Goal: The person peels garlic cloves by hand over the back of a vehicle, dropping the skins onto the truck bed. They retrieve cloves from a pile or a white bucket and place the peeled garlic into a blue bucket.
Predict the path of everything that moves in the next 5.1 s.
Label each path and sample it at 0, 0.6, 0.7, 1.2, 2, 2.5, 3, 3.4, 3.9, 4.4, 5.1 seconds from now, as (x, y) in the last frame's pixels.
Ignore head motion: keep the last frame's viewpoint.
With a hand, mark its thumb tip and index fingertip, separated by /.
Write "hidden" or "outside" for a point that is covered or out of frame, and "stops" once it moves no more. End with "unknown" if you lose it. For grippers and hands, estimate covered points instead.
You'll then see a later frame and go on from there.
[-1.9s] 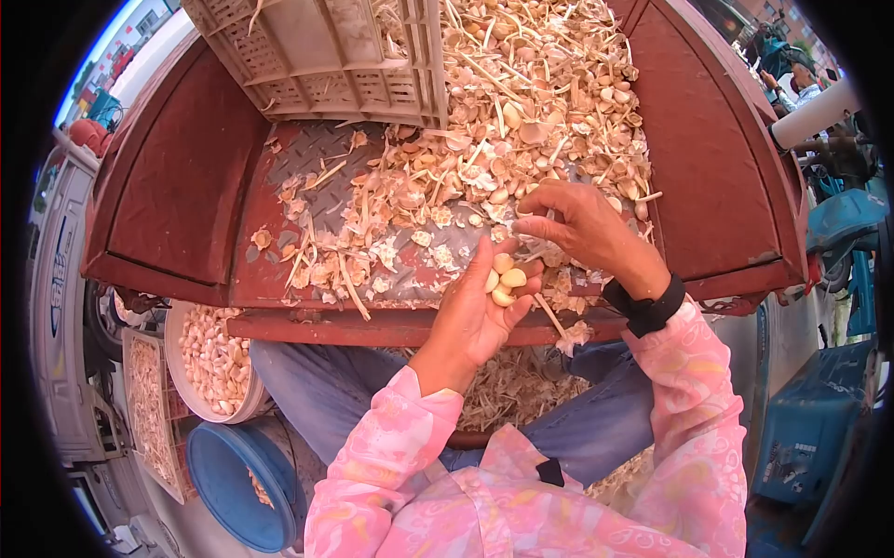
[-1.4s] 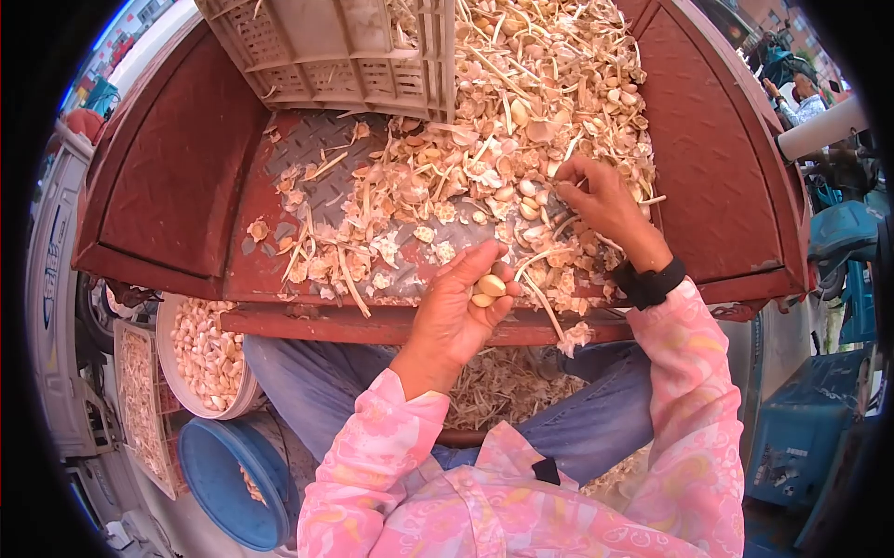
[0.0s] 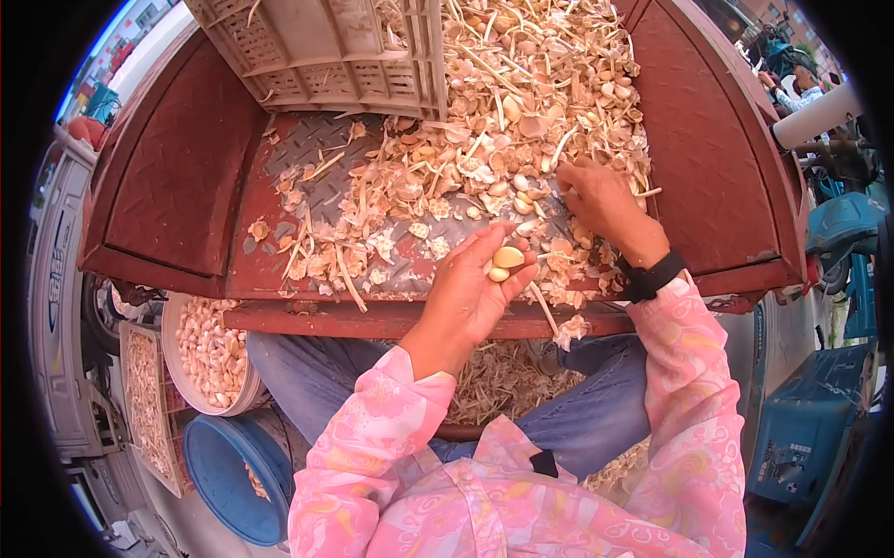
handful of peeled garlic cloves: (504, 262) (490, 245) (470, 243) (216, 477) hidden hidden hidden hidden hidden hidden hidden
small pale garlic clove: hidden hidden hidden hidden (481, 290) (474, 280) (282, 350) hidden hidden hidden hidden
left hand: (492, 229)/(510, 227) (478, 212)/(497, 213) (460, 212)/(476, 208) (199, 469)/(199, 459) (460, 262)/(491, 260) (473, 253)/(494, 247) (263, 342)/(294, 346) (185, 476)/(197, 471) (200, 425)/(211, 424) (211, 417)/(212, 405) (511, 267)/(504, 262)
right hand: (577, 194)/(572, 184) (546, 206)/(532, 187) (541, 205)/(521, 186) (547, 205)/(541, 193) (512, 214)/(509, 197) (531, 222)/(514, 206) (505, 262)/(500, 245) (576, 175)/(574, 161) (573, 199)/(569, 191) (548, 202)/(551, 196) (514, 241)/(510, 244)

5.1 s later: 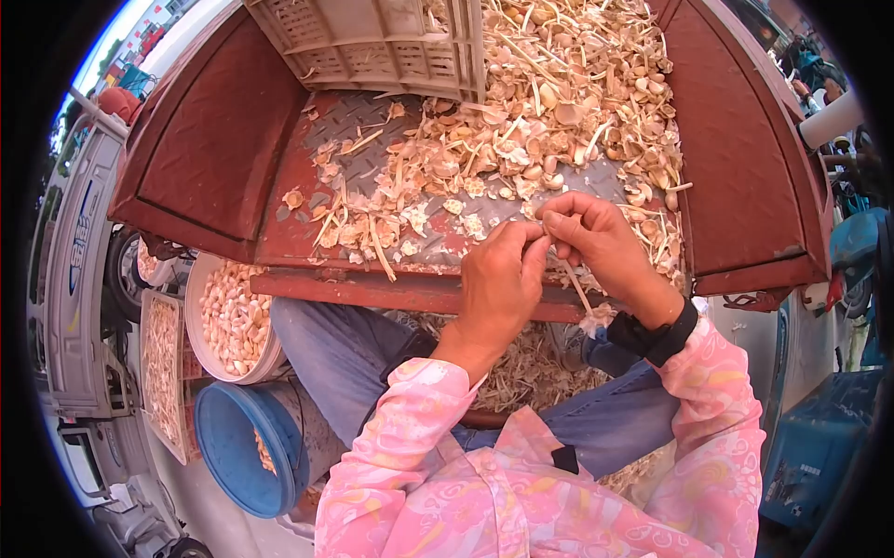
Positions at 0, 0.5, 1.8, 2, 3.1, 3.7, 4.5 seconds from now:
garlic clove with papery skin: (542, 227) (539, 238) (526, 215) (535, 210) (531, 221) (612, 484) hidden
left hand: (543, 243)/(536, 238) (541, 240)/(538, 237) (522, 227)/(521, 209) (527, 224)/(523, 212) (543, 225)/(540, 207) (590, 490)/(624, 487) outside
right hand: (547, 218)/(543, 221) (547, 233)/(551, 236) (533, 207)/(541, 224) (548, 185)/(543, 215) (542, 206)/(553, 218) (582, 188)/(586, 197) (607, 197)/(614, 212)

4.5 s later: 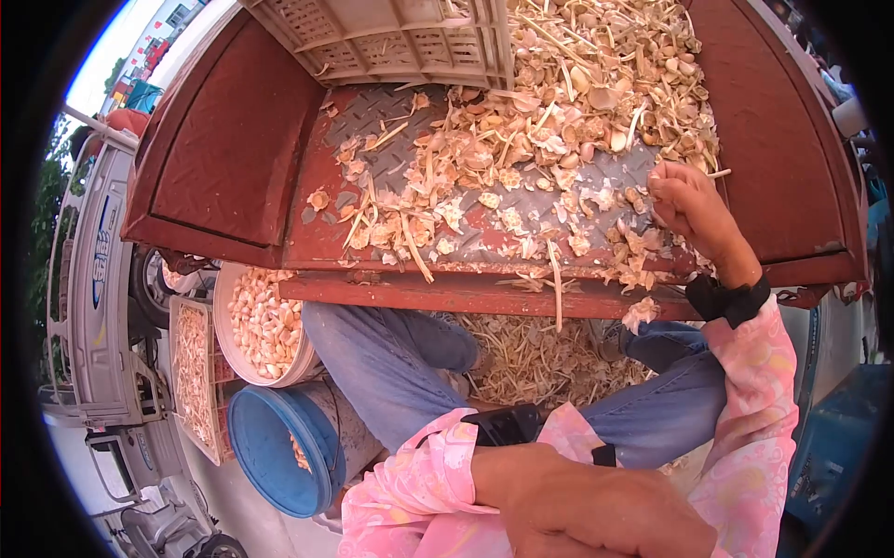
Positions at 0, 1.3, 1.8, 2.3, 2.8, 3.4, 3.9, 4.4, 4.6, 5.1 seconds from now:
handful of pinkish garlic cloves: hidden (558, 257) (225, 302) hidden hidden hidden hidden hidden hidden hidden
handful of unpeeled garlic cloves: hidden (624, 212) (229, 280) hidden hidden hidden hidden hidden hidden hidden
whitish garlic clove: hidden hidden hidden hidden hidden hidden (616, 210) (559, 241) hidden hidden
small unpeeled garlic clove: hidden hidden hidden hidden hidden hidden hidden (612, 203) (598, 240) (594, 254)
left hand: outside (546, 221)/(576, 222) (190, 300)/(215, 273) (299, 319)/(255, 322) (236, 270)/(217, 267) (638, 238)/(639, 213) (614, 213)/(608, 206) (539, 215)/(579, 223) (620, 550)/(651, 539) outside
right hand: (650, 187)/(657, 203) (616, 194)/(611, 203) (212, 290)/(228, 290) (361, 290)/(376, 298) (713, 316)/(707, 307) (672, 223)/(666, 199) (622, 232)/(629, 196) (611, 217)/(603, 191) (600, 246)/(594, 229) (600, 266)/(590, 238)

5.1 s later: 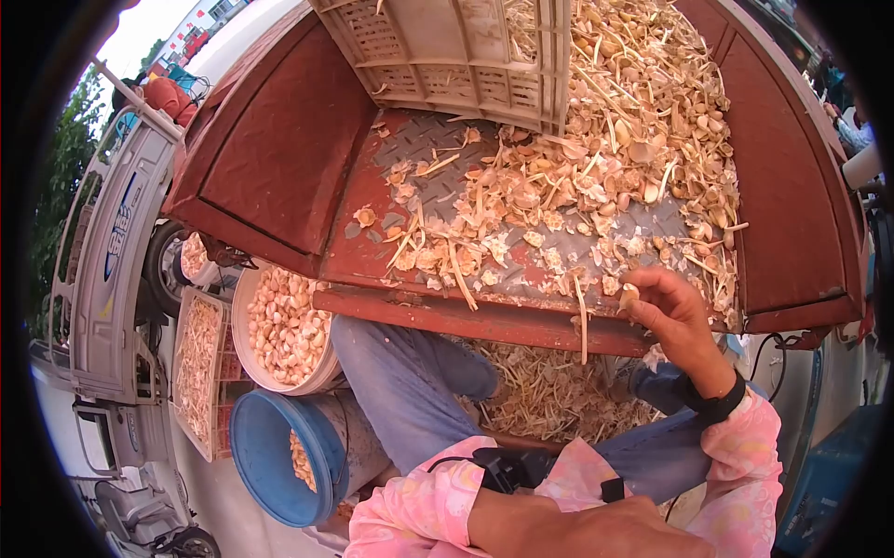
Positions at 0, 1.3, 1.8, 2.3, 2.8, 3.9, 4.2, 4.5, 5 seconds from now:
small unpeeled garlic clove: (629, 296) hidden (638, 534) hidden hidden hidden hidden hidden hidden
large cream garlic clove: hidden hidden hidden hidden (616, 239) (616, 239) (616, 239) (611, 249) (601, 269)
left hand: outside (640, 337)/(647, 321) (647, 417)/(690, 423) (261, 307)/(273, 302) (301, 316)/(309, 318) (630, 331)/(635, 312) (649, 277)/(654, 263) (640, 266)/(644, 257) (633, 268)/(628, 257)

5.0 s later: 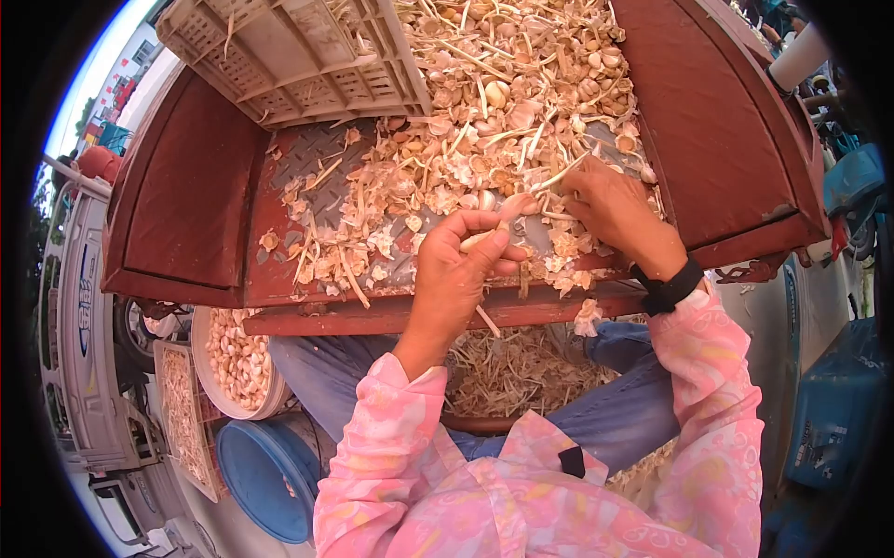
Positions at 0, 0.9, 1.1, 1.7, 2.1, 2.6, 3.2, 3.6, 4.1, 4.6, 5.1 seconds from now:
large cream garlic clove: (476, 241) (501, 231) (500, 232) (510, 255) (484, 289) hidden hidden hidden hidden hidden hidden
peeled garlic clove: hidden hidden hidden (483, 205) (483, 205) (483, 205) (538, 205) (550, 202) hidden hidden hidden
plump unpeeled garlic clove: hidden hidden hidden hidden hidden hidden hidden hidden (506, 375) (503, 365) (500, 357)
left hand: (505, 233)/(502, 222) (515, 220)/(512, 209) (507, 222)/(506, 210) (520, 248)/(522, 235) (497, 292)/(497, 282) (269, 474)/(267, 475) (492, 204)/(481, 185) (463, 218)/(456, 196) (482, 366)/(543, 336) outside (479, 337)/(517, 337)
right hand: (575, 199)/(573, 192) (543, 238)/(539, 218) (543, 237)/(539, 219) (548, 242)/(547, 232) (558, 266)/(565, 261) (513, 237)/(509, 232) (547, 200)/(529, 187) (557, 197)/(540, 186) (546, 197)/(549, 195) (529, 206)/(540, 203) (514, 214)/(533, 206)

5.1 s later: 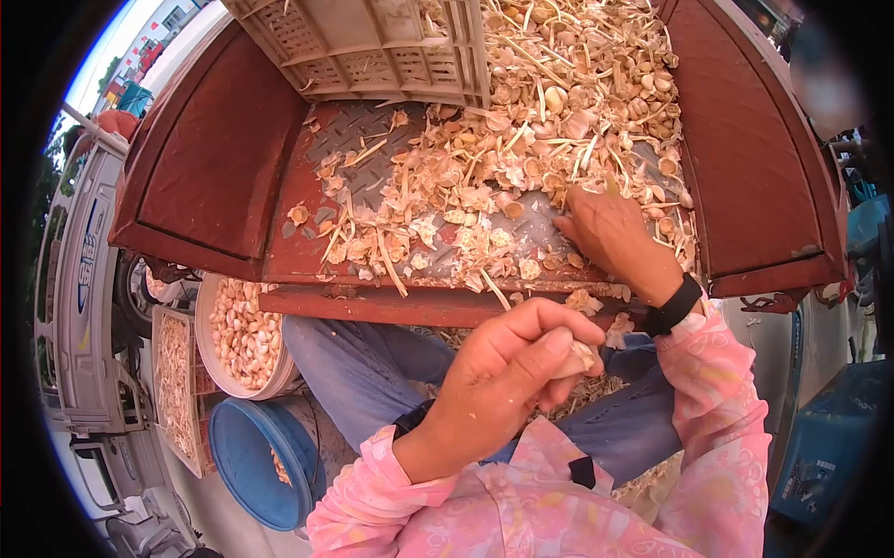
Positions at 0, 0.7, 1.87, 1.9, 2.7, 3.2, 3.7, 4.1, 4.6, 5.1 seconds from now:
left hand: (561, 337)/(591, 340) (500, 237)/(496, 204) (516, 257)/(532, 270) (511, 261)/(528, 274) (195, 349)/(203, 338) (419, 256)/(421, 237) (556, 254)/(545, 239) (367, 349)/(355, 340) (317, 531)/(322, 534) (257, 417)/(265, 433)
right hand: (563, 220)/(583, 215) (607, 183)/(602, 197) (572, 251)/(588, 254) (576, 251)/(593, 253) (215, 343)/(208, 292) (575, 207)/(573, 201) (620, 245)/(623, 238) (618, 217)/(623, 208) (576, 203)/(560, 193) (623, 166)/(622, 167)

